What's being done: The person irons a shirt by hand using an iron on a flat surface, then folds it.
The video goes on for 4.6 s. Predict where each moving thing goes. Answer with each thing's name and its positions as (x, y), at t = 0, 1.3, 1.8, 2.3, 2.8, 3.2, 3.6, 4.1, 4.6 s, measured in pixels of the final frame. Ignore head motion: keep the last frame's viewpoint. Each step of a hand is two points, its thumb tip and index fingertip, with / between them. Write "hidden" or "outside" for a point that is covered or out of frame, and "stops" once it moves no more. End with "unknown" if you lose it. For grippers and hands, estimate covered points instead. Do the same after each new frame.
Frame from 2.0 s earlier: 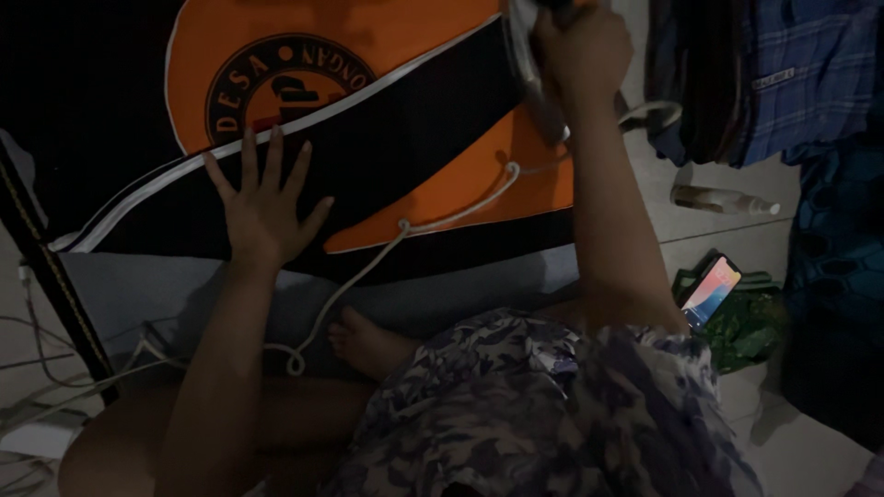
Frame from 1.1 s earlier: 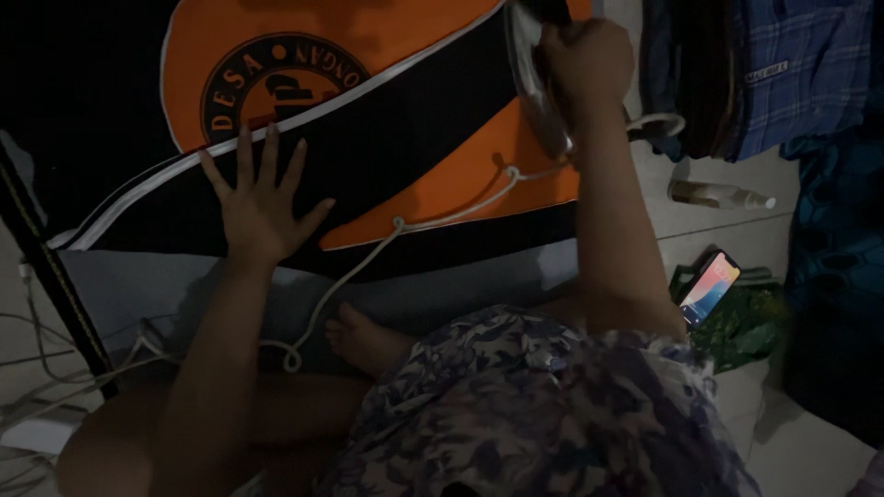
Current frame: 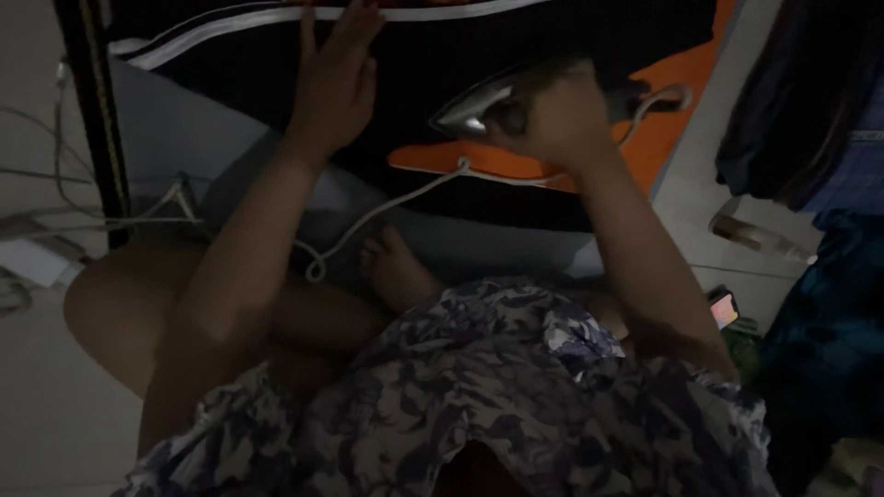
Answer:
electric clothes iron: (532, 105) (445, 121) (452, 95) (567, 87) (622, 81) (715, 42) (701, 59) (784, 132) (773, 173)
orange and black long-sleeved shirt: (421, 48) (444, 49) (454, 41) (451, 19) outside outside outside (470, 2) (467, 3)
left hand: (367, 57)/(382, 17) (298, 57)/(294, 6) (288, 14)/outside outside (454, 97)/(449, 32) (459, 105)/(443, 30) (458, 109)/(441, 27) (455, 112)/(439, 28) (451, 113)/(436, 28)
right hand: (484, 130)/(520, 105) (398, 145)/(430, 125) (401, 81)/(441, 83) (552, 40)/(574, 62) (619, 39)/(635, 54) outside/(753, 15) (739, 0)/(739, 30) (865, 102)/(840, 111) (813, 217)/(789, 196)

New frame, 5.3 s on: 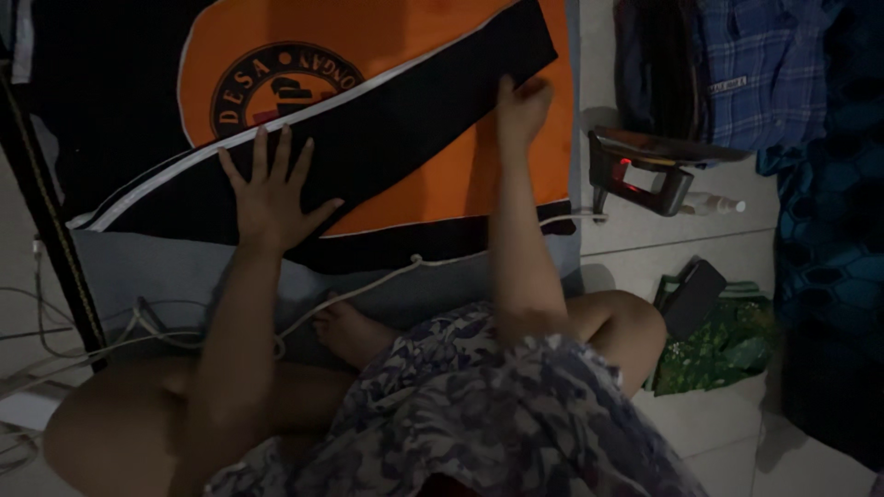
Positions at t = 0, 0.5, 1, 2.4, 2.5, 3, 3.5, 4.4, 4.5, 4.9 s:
orange and black long-sleeved shirt: (325, 113) (310, 106) (309, 107) (293, 93) (300, 96) (284, 112) (311, 123) (331, 153) stops
left hand: (340, 203)/(308, 140) (272, 159)/(284, 130) (321, 183)/(305, 170) (283, 81)/(243, 21) (285, 81)/(240, 17) (270, 92)/(242, 59) (305, 160)/(283, 152) (266, 308)/(221, 294) (263, 297)/(237, 297) (265, 379)/(237, 375)
right hand: (505, 79)/(534, 78) (362, 146)/(367, 136) (408, 117)/(419, 93) outside outside (398, 39)/(389, 9) (330, 141)/(334, 110) (517, 166)/(511, 162) (518, 167)/(515, 163) (544, 182)/(547, 172)

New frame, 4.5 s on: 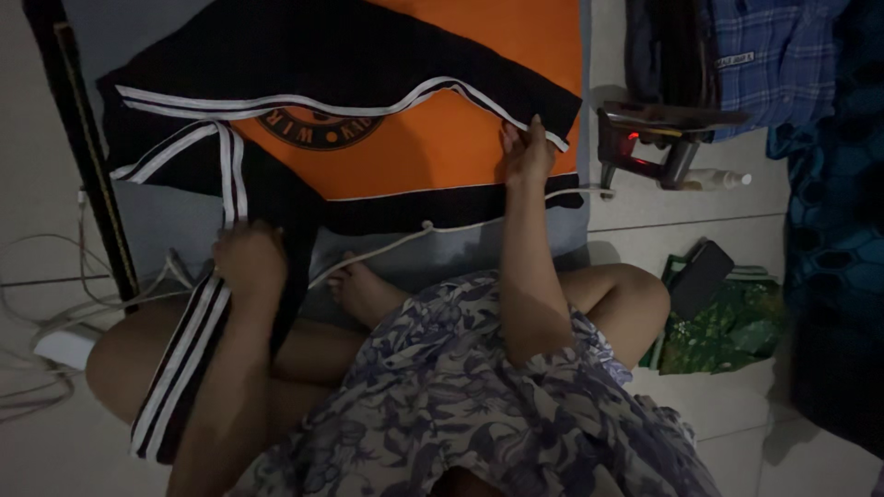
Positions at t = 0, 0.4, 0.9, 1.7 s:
left hand: (284, 237)/(260, 236) (284, 308)/(258, 305) (355, 122)/(356, 106) (337, 116)/(330, 120)
right hand: (537, 119)/(535, 118) (563, 132)/(567, 124) (579, 131)/(575, 133) (605, 133)/(589, 142)

